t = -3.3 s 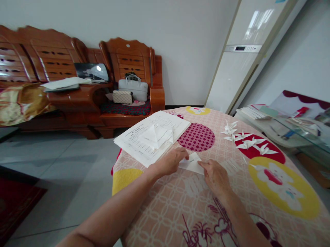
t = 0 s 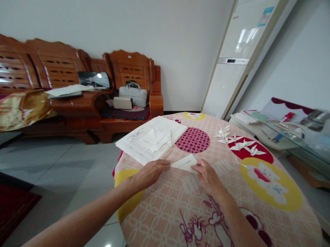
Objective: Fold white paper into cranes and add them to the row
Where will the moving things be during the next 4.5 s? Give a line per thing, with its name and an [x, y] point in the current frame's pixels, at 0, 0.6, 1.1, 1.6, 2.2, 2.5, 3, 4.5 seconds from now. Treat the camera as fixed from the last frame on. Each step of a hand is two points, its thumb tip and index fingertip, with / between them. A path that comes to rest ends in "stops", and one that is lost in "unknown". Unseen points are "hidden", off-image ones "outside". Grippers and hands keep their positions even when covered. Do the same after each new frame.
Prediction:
white paper folded into a triangle: [186, 163] [189, 164] [205, 157] [207, 158] [191, 177] [191, 174] [190, 173] [188, 173]
left hand: [162, 169]/[171, 169] [187, 161]/[186, 156] [194, 157]/[193, 153] [191, 149]/[187, 151] [197, 165]/[193, 166] [196, 162]/[192, 162] [194, 159]/[191, 160] unknown
right hand: [199, 171]/[189, 171] [198, 171]/[192, 169] [211, 160]/[210, 158] [212, 161]/[211, 157] [197, 175]/[199, 180] [199, 172]/[193, 161] [200, 172]/[196, 157] [201, 173]/[193, 160]

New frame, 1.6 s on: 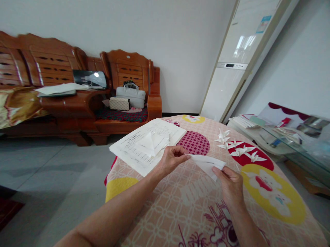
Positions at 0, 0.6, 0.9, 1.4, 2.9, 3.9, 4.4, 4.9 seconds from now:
white paper folded into a triangle: [208, 165] [191, 187] [191, 184] [190, 182] [187, 181] [196, 189] [197, 190] [195, 185]
left hand: [191, 156]/[187, 158] [198, 174]/[193, 174] [197, 170]/[192, 170] [195, 167]/[191, 168] unknown
right hand: [214, 169]/[212, 164] [197, 184]/[200, 190] [199, 181]/[193, 169] [200, 181]/[196, 164] [202, 182]/[193, 167] [202, 174]/[200, 183] [201, 174]/[200, 181] [201, 178]/[201, 183]

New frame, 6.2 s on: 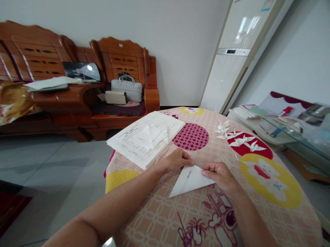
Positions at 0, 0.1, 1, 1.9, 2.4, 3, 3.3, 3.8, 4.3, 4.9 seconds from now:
white paper folded into a triangle: [190, 180] [190, 180] [197, 186] [196, 189] [195, 187] [194, 178] [196, 179] [197, 179] [196, 179] [195, 183]
left hand: [194, 165]/[190, 168] [195, 165]/[190, 168] [198, 171]/[196, 175] [196, 173]/[197, 175] [189, 164]/[189, 166] [198, 165]/[195, 166] [197, 164]/[195, 168] stops
right hand: [201, 172]/[200, 174] [201, 171]/[200, 175] [201, 173]/[206, 183] [199, 175]/[202, 183] [200, 175]/[203, 183] [199, 168]/[197, 166] [201, 165]/[200, 168] [202, 165]/[199, 163] [201, 165]/[198, 163] [200, 166]/[200, 172]

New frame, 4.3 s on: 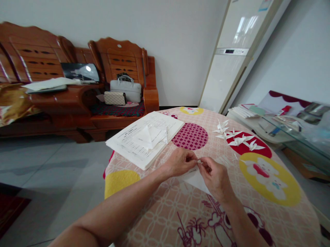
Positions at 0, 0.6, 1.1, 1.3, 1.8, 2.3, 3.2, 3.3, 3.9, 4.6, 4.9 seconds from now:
right hand: [200, 165]/[198, 163] [199, 166]/[200, 172] [200, 167]/[200, 172] [201, 167]/[201, 173] [201, 165]/[202, 174] [201, 164]/[202, 172] [202, 162]/[202, 170] stops

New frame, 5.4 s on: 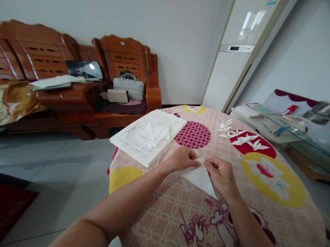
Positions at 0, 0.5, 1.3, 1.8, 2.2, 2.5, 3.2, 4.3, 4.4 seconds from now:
white paper folded into a triangle: [200, 177] [201, 175] [201, 175] [201, 174] [200, 175] [200, 174] [198, 173] [207, 156] [203, 156]
left hand: [199, 164]/[194, 166] [198, 163]/[192, 166] [199, 163]/[193, 166] [199, 162]/[192, 165] [199, 163]/[192, 166] [199, 162]/[192, 165] [198, 162]/[190, 164] [206, 155]/[207, 150] [210, 158]/[208, 151]

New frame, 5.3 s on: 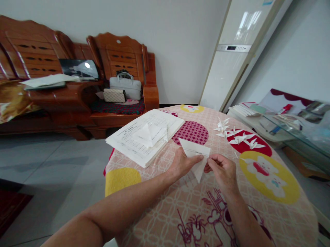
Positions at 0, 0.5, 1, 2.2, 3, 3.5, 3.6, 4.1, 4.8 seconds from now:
left hand: [203, 156]/[201, 155] [203, 157]/[203, 155] [203, 157]/[203, 158] [202, 157]/[201, 157] [202, 155]/[200, 151] [194, 144]/[195, 144] [192, 142]/[193, 144] [186, 139]/[192, 147] [184, 137]/[184, 133]
right hand: [207, 159]/[207, 162] [208, 161]/[207, 163] [210, 161]/[209, 164] [208, 162]/[207, 163] [227, 157]/[228, 160] [206, 158]/[202, 166] [202, 161]/[200, 168] [201, 162]/[198, 169] [206, 162]/[205, 163]

